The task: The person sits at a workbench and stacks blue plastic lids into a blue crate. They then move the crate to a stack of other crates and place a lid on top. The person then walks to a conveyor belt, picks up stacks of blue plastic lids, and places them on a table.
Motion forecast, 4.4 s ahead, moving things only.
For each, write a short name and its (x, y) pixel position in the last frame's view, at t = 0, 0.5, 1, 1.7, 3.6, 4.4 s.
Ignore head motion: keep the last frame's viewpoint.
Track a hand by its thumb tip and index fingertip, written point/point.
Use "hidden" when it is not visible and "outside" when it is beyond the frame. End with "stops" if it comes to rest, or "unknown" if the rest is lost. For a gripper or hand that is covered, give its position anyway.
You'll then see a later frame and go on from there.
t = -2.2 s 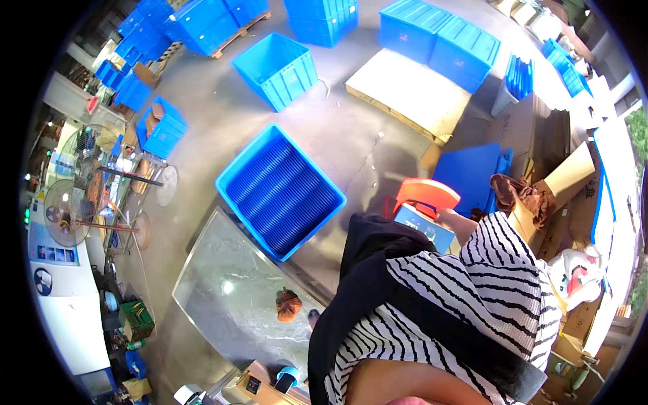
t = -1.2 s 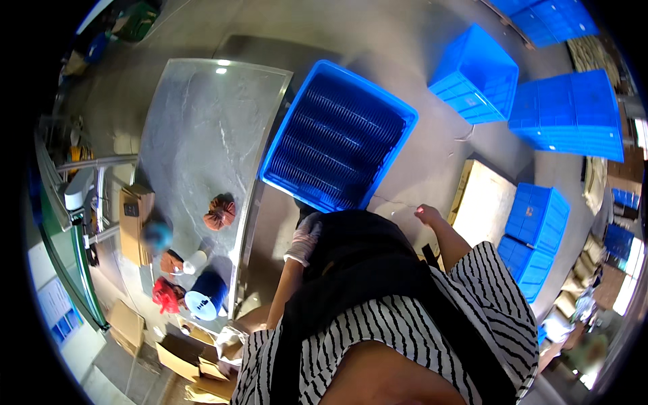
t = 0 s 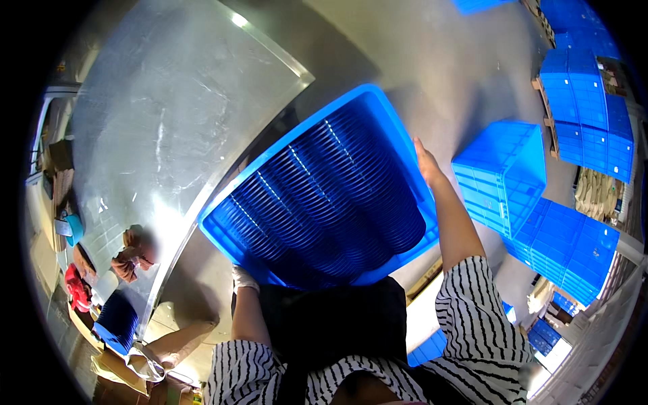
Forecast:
blue crate filled with round lids: (322, 192) (346, 229) (396, 280) (437, 308) (430, 334) (426, 357)
left hand: (240, 253)/(249, 245) (238, 287)/(247, 278) (266, 249)/(264, 234) (449, 293)/(447, 279) (419, 297)/(419, 292) (452, 307)/(449, 293)
right hand: (415, 138)/(403, 149) (458, 224)/(446, 223) (478, 324)/(474, 314) (445, 349)/(438, 343) (438, 364)/(436, 367) (395, 364)/(387, 364)

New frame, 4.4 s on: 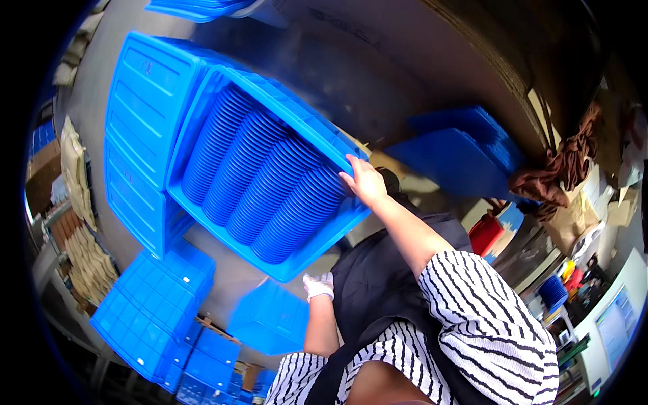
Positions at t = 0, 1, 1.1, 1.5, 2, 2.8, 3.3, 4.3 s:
blue crate filled with round lids: (263, 172) (279, 170) (278, 173) (278, 170) (277, 170) (257, 182) (259, 188) (259, 188)
left hand: (303, 271)/(311, 271) (291, 265)/(295, 262) (290, 265)/(294, 262) (286, 265)/(290, 264) (292, 265)/(296, 261) (303, 257)/(318, 252) (278, 263)/(281, 257) (323, 294)/(320, 286)
right hand: (342, 174)/(350, 157) (338, 166)/(346, 146) (337, 166)/(345, 146) (335, 167)/(343, 147) (336, 164)/(344, 143) (348, 163)/(354, 132) (458, 223)/(459, 218) unknown

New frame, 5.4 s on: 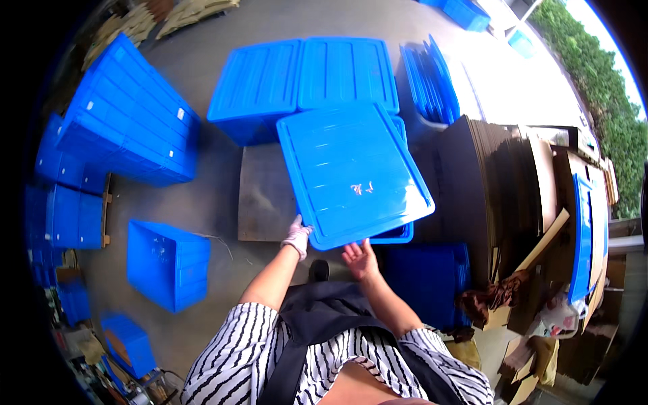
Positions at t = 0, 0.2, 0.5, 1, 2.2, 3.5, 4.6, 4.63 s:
left hand: (312, 223)/(304, 213) (307, 228)/(302, 217) (303, 239)/(297, 223) (301, 226)/(295, 212) (296, 196)/(285, 197) (303, 194)/(290, 197) (266, 342)/(267, 339) (262, 342)/(262, 339)
right hand: (370, 238)/(360, 238) (397, 232)/(390, 238) (389, 237)/(390, 235) (381, 244)/(377, 246) (408, 204)/(411, 204) (411, 200)/(416, 204) (310, 258)/(310, 250) (306, 254)/(306, 246)

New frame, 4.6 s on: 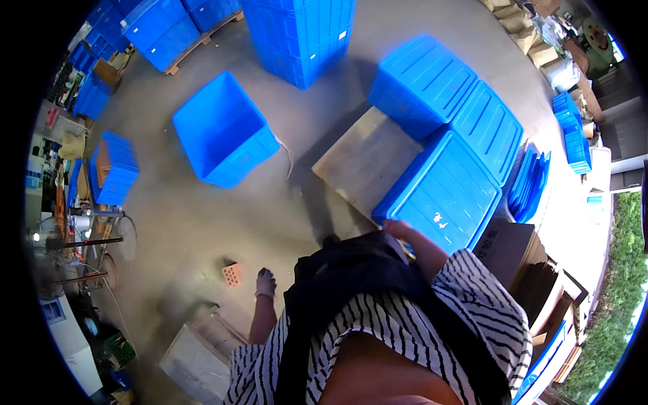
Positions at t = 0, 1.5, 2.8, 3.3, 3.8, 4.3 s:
left hand: (271, 269)/(270, 266) (274, 73)/(276, 74) (424, 40)/(424, 44) (414, 41)/(415, 45) stops
right hand: (382, 228)/(383, 221) (367, 84)/(367, 91) (402, 72)/(399, 78) (398, 69)/(394, 75) (397, 70)/(394, 77) (359, 50)/(354, 56)

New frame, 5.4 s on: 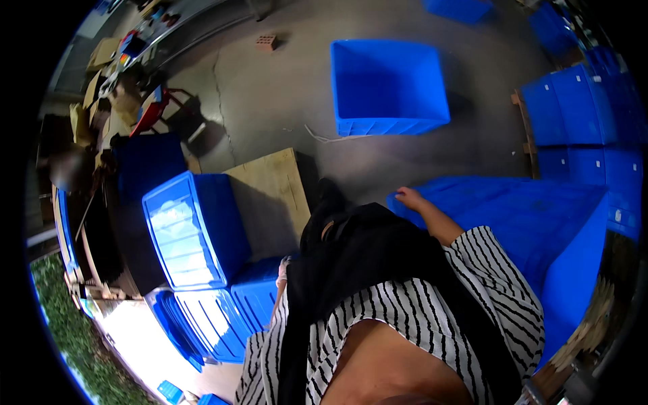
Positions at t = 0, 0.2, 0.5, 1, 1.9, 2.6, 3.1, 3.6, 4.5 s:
empty blue crate: (389, 87) (389, 87) (389, 87) (385, 81) (327, 24) (238, 14) (224, 10) outside outside
left hand: (294, 258)/(292, 254) (279, 215)/(279, 210) (289, 155)/(288, 155) (323, 141)/(327, 134) (303, 96)/(301, 99) (274, 72)/(270, 77) (302, 48)/(295, 56) (292, 33)/(283, 41) (255, 36)/(254, 44)
right hand: (394, 197)/(397, 192) (416, 178)/(419, 175) (420, 150)/(422, 149) (447, 102)/(460, 101) (377, 29)/(387, 28) outside outside outside unknown

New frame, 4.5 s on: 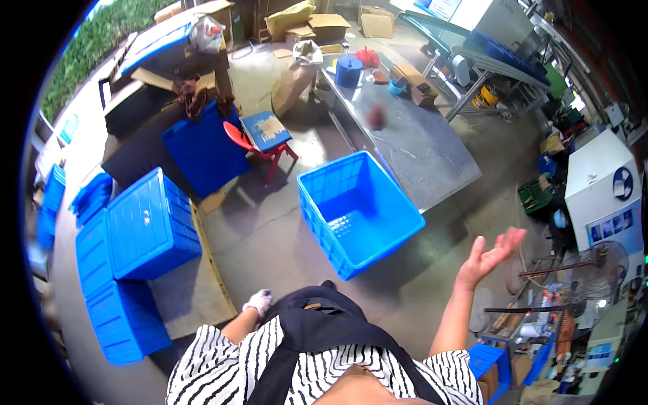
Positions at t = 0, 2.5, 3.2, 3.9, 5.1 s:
left hand: (270, 298)/(269, 293) (474, 180)/(475, 177) (474, 167)/(472, 169) (490, 111)/(485, 110) (489, 40)/(485, 42)
right hand: (481, 241)/(511, 236) (548, 231)/(550, 230) (521, 176)/(519, 175) (507, 144)/(506, 144) (509, 56)/(505, 55)

